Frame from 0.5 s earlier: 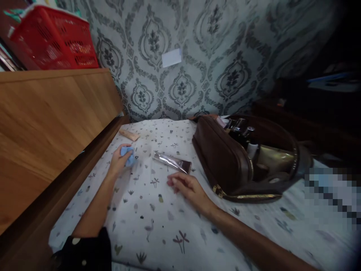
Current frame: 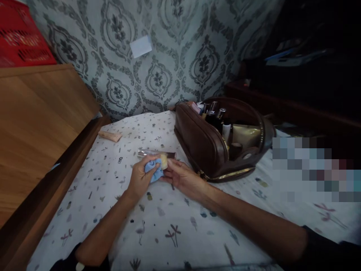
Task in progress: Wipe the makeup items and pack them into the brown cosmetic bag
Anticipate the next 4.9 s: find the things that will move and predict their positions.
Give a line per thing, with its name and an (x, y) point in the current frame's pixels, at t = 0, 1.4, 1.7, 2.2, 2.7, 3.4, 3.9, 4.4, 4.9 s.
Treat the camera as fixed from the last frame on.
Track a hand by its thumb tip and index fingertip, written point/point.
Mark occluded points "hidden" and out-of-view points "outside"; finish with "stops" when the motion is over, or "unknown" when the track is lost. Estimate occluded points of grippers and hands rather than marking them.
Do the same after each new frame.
blue cleaning cloth: (153, 171) (154, 180) (152, 183) (156, 179) (152, 173) (152, 178) (169, 167) (206, 153) (210, 153)
small cream jar with gold lid: (164, 161) (161, 173) (161, 167) (164, 167) (161, 170) (158, 184) (180, 170) (225, 116) (228, 120)
left hand: (159, 162)/(160, 161) (156, 159)/(155, 166) (158, 163)/(157, 166) (163, 169)/(163, 161) (155, 161)/(157, 160) (159, 159)/(158, 162) (181, 163)/(174, 153) (205, 157)/(231, 140) (205, 157)/(237, 138)
right hand: (167, 160)/(162, 161) (161, 179)/(156, 168) (160, 174)/(160, 163) (164, 162)/(165, 170) (159, 174)/(164, 172) (155, 197)/(154, 178) (173, 186)/(174, 159) (224, 121)/(220, 112) (212, 123)/(214, 128)

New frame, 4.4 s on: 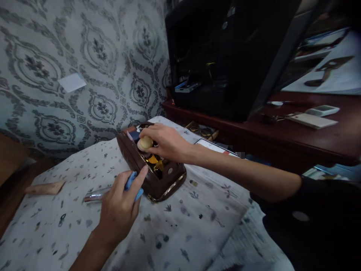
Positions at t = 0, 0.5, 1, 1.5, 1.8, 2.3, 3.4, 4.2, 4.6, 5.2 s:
blue cleaning cloth: (133, 184) (135, 184) (134, 186) (135, 188) (134, 188) (135, 188) (103, 207) (83, 237) (76, 235) (111, 205)
small cream jar with gold lid: (145, 143) (147, 147) (149, 150) (151, 153) (151, 153) (151, 153) (151, 153) (151, 153) (151, 153) hidden
metallic rose-gold tube: (98, 196) (98, 196) (98, 196) (98, 196) (98, 196) (98, 196) (98, 196) (91, 196) (92, 204) (112, 209)
left hand: (136, 187)/(148, 166) (136, 187)/(148, 165) (135, 188)/(148, 165) (134, 191)/(147, 169) (134, 190)/(148, 169) (135, 190)/(149, 169) (98, 204)/(101, 188) (89, 202)/(94, 210) (82, 200)/(87, 202) (106, 209)/(115, 195)
right hand: (146, 147)/(142, 140) (144, 148)/(149, 150) (149, 154)/(152, 156) (172, 177)/(170, 181) (169, 175)/(166, 175) (149, 160)/(144, 163) unknown

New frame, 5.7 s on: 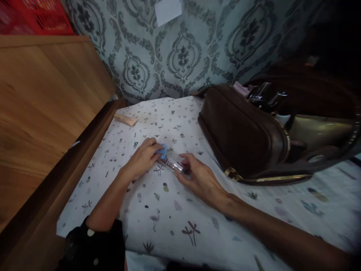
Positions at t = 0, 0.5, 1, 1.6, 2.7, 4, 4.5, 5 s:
blue cleaning cloth: (162, 151) (149, 146) (155, 148) (163, 150) (154, 159) (162, 172) (161, 164) (162, 166)
metallic rose-gold tube: (174, 163) (166, 157) (167, 158) (175, 161) (167, 164) (182, 167) (197, 194) (193, 188)
left hand: (160, 152)/(165, 151) (148, 146)/(153, 146) (154, 147)/(159, 146) (165, 152)/(172, 149) (156, 162)/(162, 160) (171, 172)/(164, 164) (173, 169)/(178, 158) (173, 155)/(174, 160)
right hand: (177, 171)/(177, 159) (180, 163)/(179, 156) (179, 167)/(177, 159) (180, 167)/(174, 158) (176, 169)/(176, 157) (185, 153)/(182, 158) (181, 172)/(178, 188) (174, 185)/(178, 181)

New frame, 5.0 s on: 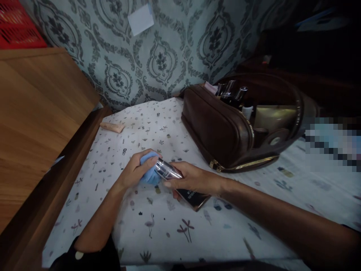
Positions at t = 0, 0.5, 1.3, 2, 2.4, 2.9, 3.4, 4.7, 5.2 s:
blue cleaning cloth: (150, 169) (150, 169) (170, 175) (151, 130) (210, 64) (218, 102) (216, 103) (252, 112) (252, 113)
metallic rose-gold tube: (179, 184) (186, 188) (191, 173) (196, 158) (291, 87) (271, 93) (252, 106) (251, 135) (253, 129)
left hand: (158, 156)/(161, 160) (158, 159)/(166, 151) (189, 181)/(181, 164) (177, 135)/(161, 127) (256, 26)/(223, 51) (234, 98)/(227, 104) (229, 102)/(223, 108) (239, 117)/(246, 117) (243, 119)/(247, 120)
right hand: (161, 185)/(166, 181) (166, 168)/(165, 171) unknown

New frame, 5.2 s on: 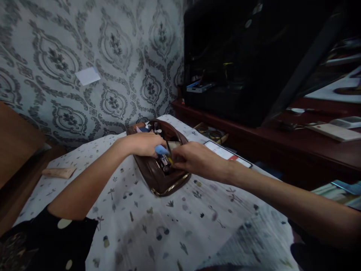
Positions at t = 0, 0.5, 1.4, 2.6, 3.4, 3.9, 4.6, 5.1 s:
blue cleaning cloth: (161, 150) (150, 128) hidden (77, 197) (70, 190) (67, 189) (67, 227) (115, 209)
metallic rose-gold tube: (164, 160) (160, 147) (160, 152) stops
beige foundation tube: (59, 172) (59, 172) (59, 172) (59, 172) (50, 173) (81, 169) (94, 216) (76, 219)
left hand: (156, 155)/(161, 154) (143, 132)/(150, 133) unknown
right hand: (176, 163)/(177, 165) (167, 154)/(170, 156) (172, 156)/(171, 158) (154, 142)/(150, 144) (115, 213)/(110, 212) (117, 212)/(112, 210) (112, 216)/(111, 205) (117, 212)/(119, 211)

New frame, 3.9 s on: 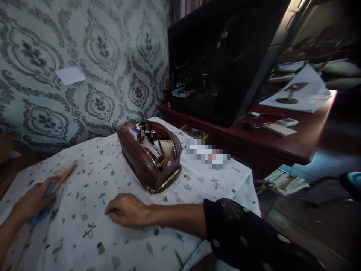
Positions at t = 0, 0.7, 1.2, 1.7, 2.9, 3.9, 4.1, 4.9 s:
blue cleaning cloth: (44, 202) (49, 244) (108, 213) (56, 235) (43, 225) (57, 244) (63, 237) (79, 224)
beige foundation tube: (62, 175) (86, 223) (62, 231) (78, 226) (79, 222) (82, 228) (82, 227) (91, 223)
left hand: (57, 190)/(60, 179) (74, 227)/(84, 214) (108, 209)/(110, 208) (51, 216)/(53, 220) (42, 226)/(40, 202) (49, 253)/(63, 237) (49, 250)/(66, 224) (79, 238)/(92, 212)
right hand: (109, 217)/(103, 216) (104, 221)/(102, 210) (109, 216)/(111, 215) (106, 216)/(105, 211) (106, 216)/(104, 200) (107, 220)/(103, 210) (105, 221)/(102, 210) (106, 222)/(101, 212)

